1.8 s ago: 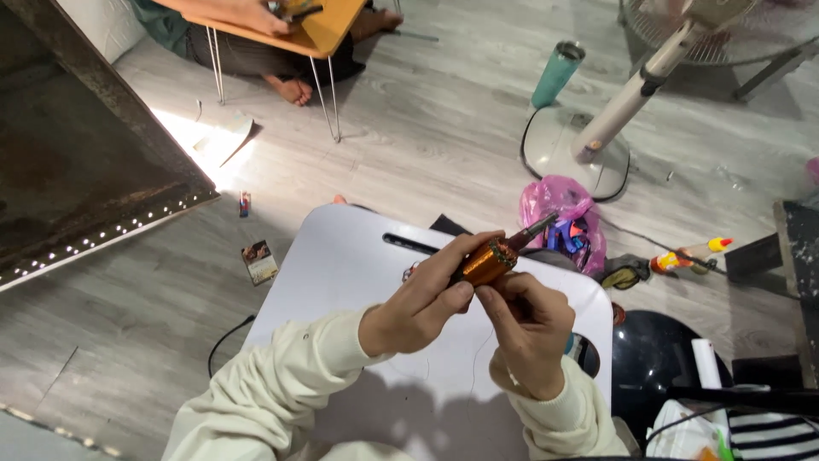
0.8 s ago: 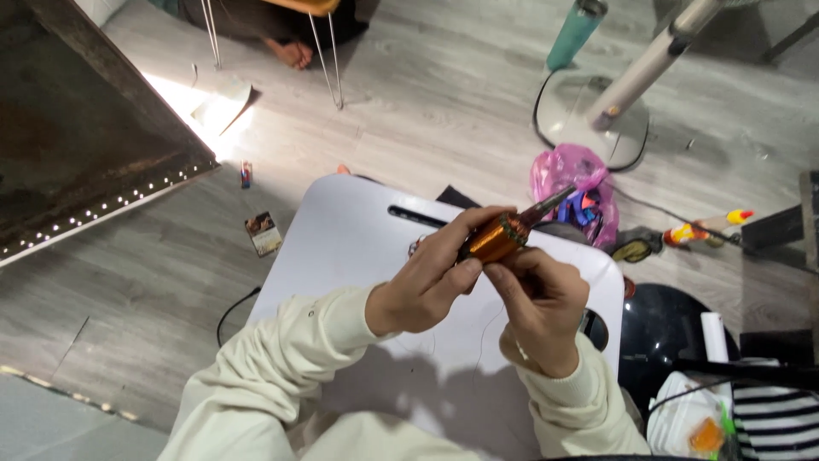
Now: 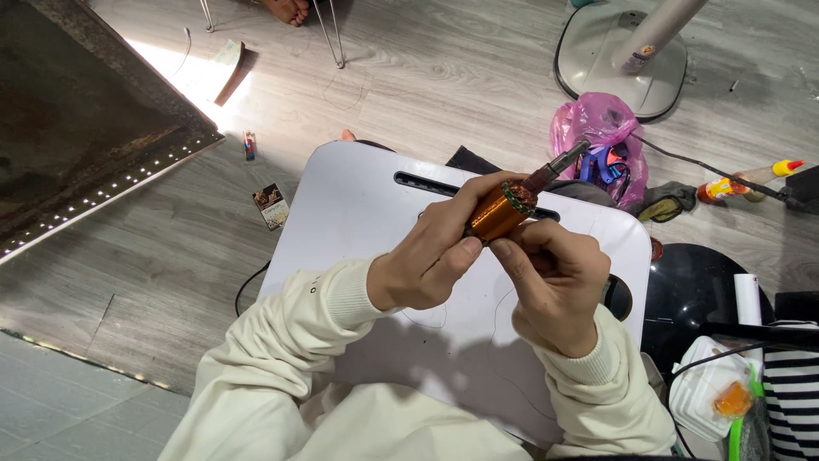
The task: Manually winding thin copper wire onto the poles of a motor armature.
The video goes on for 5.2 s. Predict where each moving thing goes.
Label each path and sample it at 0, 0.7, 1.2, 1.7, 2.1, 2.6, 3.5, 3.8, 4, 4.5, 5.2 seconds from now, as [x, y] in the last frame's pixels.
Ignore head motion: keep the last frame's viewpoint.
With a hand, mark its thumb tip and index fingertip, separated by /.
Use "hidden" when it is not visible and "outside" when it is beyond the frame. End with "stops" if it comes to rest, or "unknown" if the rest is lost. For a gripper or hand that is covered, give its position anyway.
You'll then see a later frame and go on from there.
copper-wound motor armature: [505, 209] [509, 217] [507, 224] [505, 230] [500, 232] [500, 232] [496, 237] [498, 237] [497, 240] [500, 240] [512, 248]
thin copper wire strand: [493, 242] [502, 254] [508, 270] [502, 278] [496, 284] [497, 283] [496, 283] [498, 283] [497, 285] [497, 283] [514, 311]
left hand: [481, 233]/[523, 173] [483, 245]/[522, 177] [484, 260]/[515, 183] [481, 259]/[514, 191] [482, 265]/[515, 201] [481, 263]/[519, 201] [460, 256]/[519, 205] [460, 260]/[517, 207] [459, 259]/[518, 208] [459, 252]/[521, 210] [510, 288]/[508, 209]
right hand: [500, 237]/[504, 249] [508, 248]/[515, 255] [517, 268]/[524, 271] [509, 272]/[524, 281] [504, 276]/[518, 285] [505, 274]/[519, 283] [501, 266]/[513, 275] [503, 271]/[514, 272] [504, 274]/[514, 273] [502, 269]/[510, 267] [524, 271]/[529, 273]

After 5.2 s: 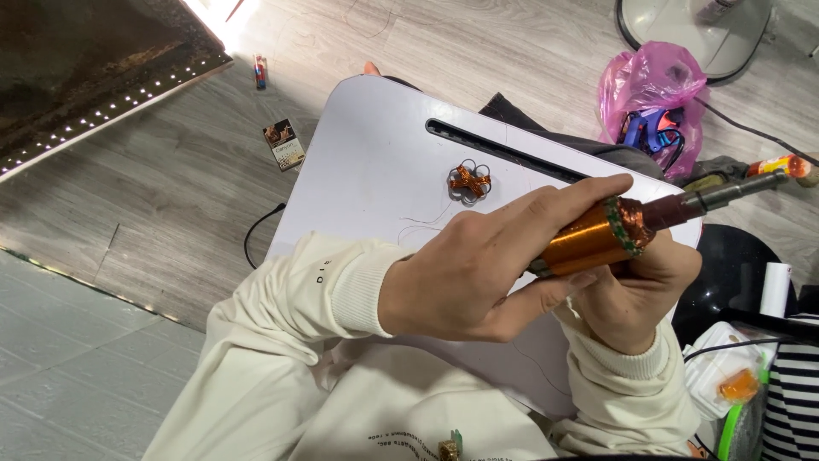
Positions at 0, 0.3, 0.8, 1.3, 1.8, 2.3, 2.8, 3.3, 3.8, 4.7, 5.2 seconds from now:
copper-wound motor armature: [598, 236] [592, 223] [595, 188] [596, 196] [593, 194] [593, 204] [611, 188] [604, 194] [597, 207] [595, 219] [590, 211]
thin copper wire strand: [568, 300] [569, 301] [552, 230] [555, 239] [556, 242] [561, 246] [557, 225] [560, 240] [551, 247] stops
left hand: [581, 280]/[609, 188] [592, 273]/[597, 180] [565, 203]/[593, 162] [557, 226]/[599, 162] [557, 223]/[592, 165] [565, 238]/[598, 176] [574, 207]/[609, 161] [565, 203]/[601, 150] [566, 243]/[608, 167] [551, 237]/[614, 186] [555, 239]/[596, 175]
right hand: [591, 257]/[589, 257] [592, 267]/[579, 254] [565, 227]/[577, 241] [568, 236]/[578, 249] [572, 240]/[578, 251] [569, 245]/[576, 250] [565, 221]/[574, 238] [576, 239]/[573, 248] [563, 247]/[568, 252] [559, 240]/[562, 256] [563, 250]/[567, 262]

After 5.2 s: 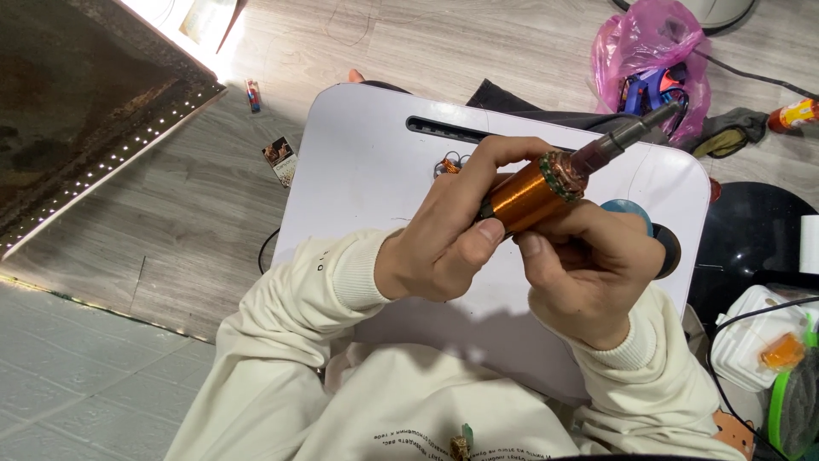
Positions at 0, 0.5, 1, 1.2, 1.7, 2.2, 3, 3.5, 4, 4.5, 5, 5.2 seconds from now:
copper-wound motor armature: [539, 191] [547, 161] [537, 173] [538, 178] [536, 184] [554, 167] [548, 163] [550, 161] [543, 170] [538, 177] [544, 171] [551, 168]
thin copper wire strand: [520, 237] [526, 203] [522, 216] [524, 219] [530, 225] [528, 213] [535, 212] [526, 207] [524, 214] [522, 221] [526, 218] [527, 211]
left hand: [503, 223]/[545, 153] [509, 193]/[550, 130] [517, 213]/[541, 141] [518, 223]/[545, 145] [518, 223]/[542, 149] [521, 195]/[546, 140] [528, 198]/[553, 162] [517, 196]/[560, 127] [518, 207]/[550, 135] [518, 213]/[546, 145] [525, 197]/[543, 152] [526, 192]/[555, 142]
right hand: [529, 233]/[539, 244] [538, 195]/[550, 212] [530, 207]/[544, 224] [535, 209]/[546, 227] [530, 224]/[541, 232] [543, 207]/[550, 220] [546, 204]/[552, 214] [536, 199]/[548, 218] [530, 207]/[547, 227] [528, 214]/[543, 232] [533, 211]/[550, 230] [538, 209]/[548, 221]

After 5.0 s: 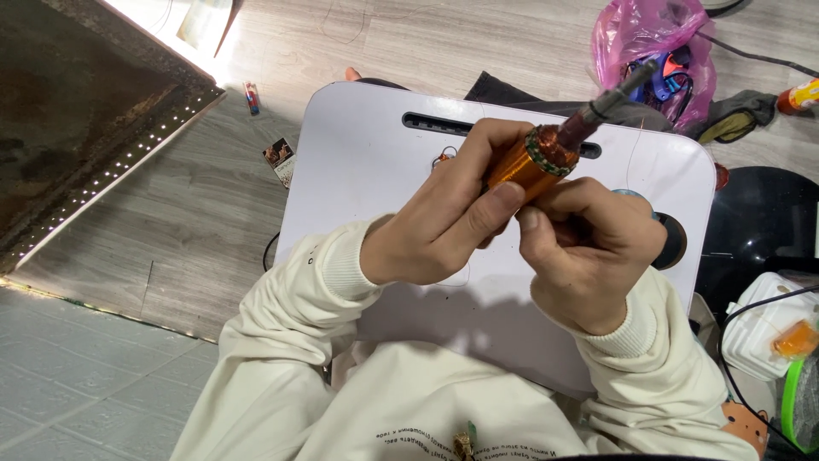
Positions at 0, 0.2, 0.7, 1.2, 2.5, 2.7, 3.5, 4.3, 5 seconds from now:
copper-wound motor armature: [535, 163] [542, 160] [534, 164] [540, 166] [531, 179] [533, 180] [532, 186] [534, 173] [530, 171]
thin copper wire strand: [521, 211] [522, 205] [517, 209] [522, 212] [518, 225] [520, 227] [515, 233] [517, 216] [514, 214]
left hand: [515, 190]/[535, 143] [516, 185]/[546, 133] [511, 203]/[544, 122] [513, 205]/[543, 128] [509, 222]/[533, 146] [513, 225]/[536, 146] [502, 227]/[536, 151] [507, 194]/[544, 148] [499, 208]/[548, 134]
right hand: [527, 204]/[546, 223] [533, 201]/[544, 214] [524, 203]/[547, 229] [529, 207]/[547, 229] [524, 221]/[536, 232] [526, 222]/[539, 235] [523, 228]/[531, 235] [528, 207]/[537, 221] [523, 209]/[539, 225]

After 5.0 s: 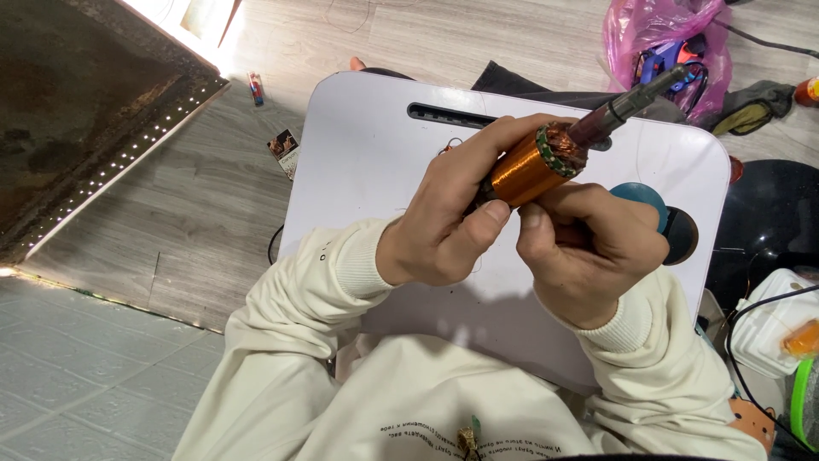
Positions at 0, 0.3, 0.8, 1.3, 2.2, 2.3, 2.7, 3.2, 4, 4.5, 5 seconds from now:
copper-wound motor armature: [540, 163] [543, 166] [542, 169] [544, 173] [555, 145] [554, 143] [549, 158] stops
thin copper wire strand: [522, 207] [526, 212] [524, 214] [525, 219] [531, 194] [529, 193] [525, 205] [528, 205] [539, 208] [526, 202] [529, 201]
left hand: [507, 201]/[559, 123] [509, 207]/[553, 127] [515, 211]/[550, 130] [518, 214]/[548, 132] [526, 171]/[563, 116] [527, 168]/[554, 115] [516, 202]/[565, 121] [520, 199]/[560, 121] [530, 187]/[562, 135] [516, 172]/[559, 117] [509, 167]/[560, 119]
right hand: [531, 202]/[548, 218] [536, 205]/[550, 220] [528, 212]/[543, 220] [528, 214]/[542, 226] [544, 186]/[552, 199] [540, 186]/[552, 200] [529, 200]/[548, 221] [532, 202]/[551, 219] [539, 196]/[552, 211] [531, 196]/[548, 211] [532, 193]/[540, 204]

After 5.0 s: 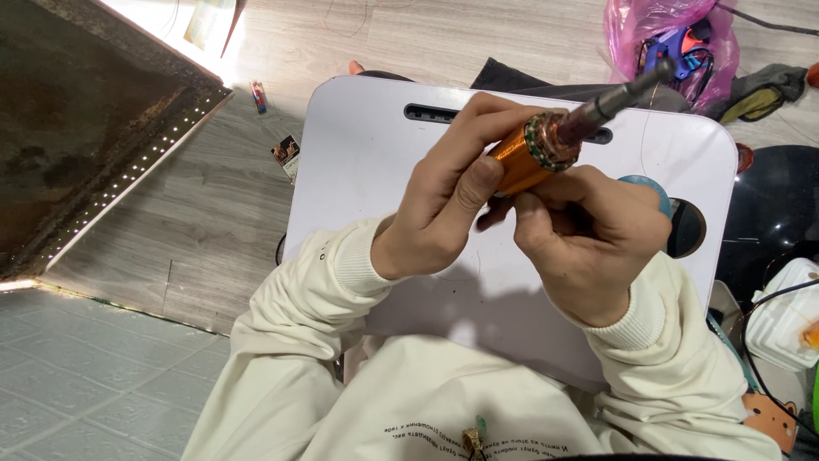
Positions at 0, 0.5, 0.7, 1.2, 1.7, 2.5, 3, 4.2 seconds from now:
left hand: [490, 165]/[542, 114] [499, 192]/[537, 111] [502, 191]/[534, 113] [500, 196]/[529, 118] [506, 197]/[540, 117] [509, 174]/[541, 124] [500, 205]/[539, 123] [507, 168]/[534, 119]
right hand: [521, 190]/[530, 200] [518, 194]/[539, 208] [522, 193]/[540, 208] [526, 193]/[540, 208] [527, 198]/[549, 214] [521, 193]/[541, 206] [520, 198]/[537, 216] [526, 190]/[538, 197]

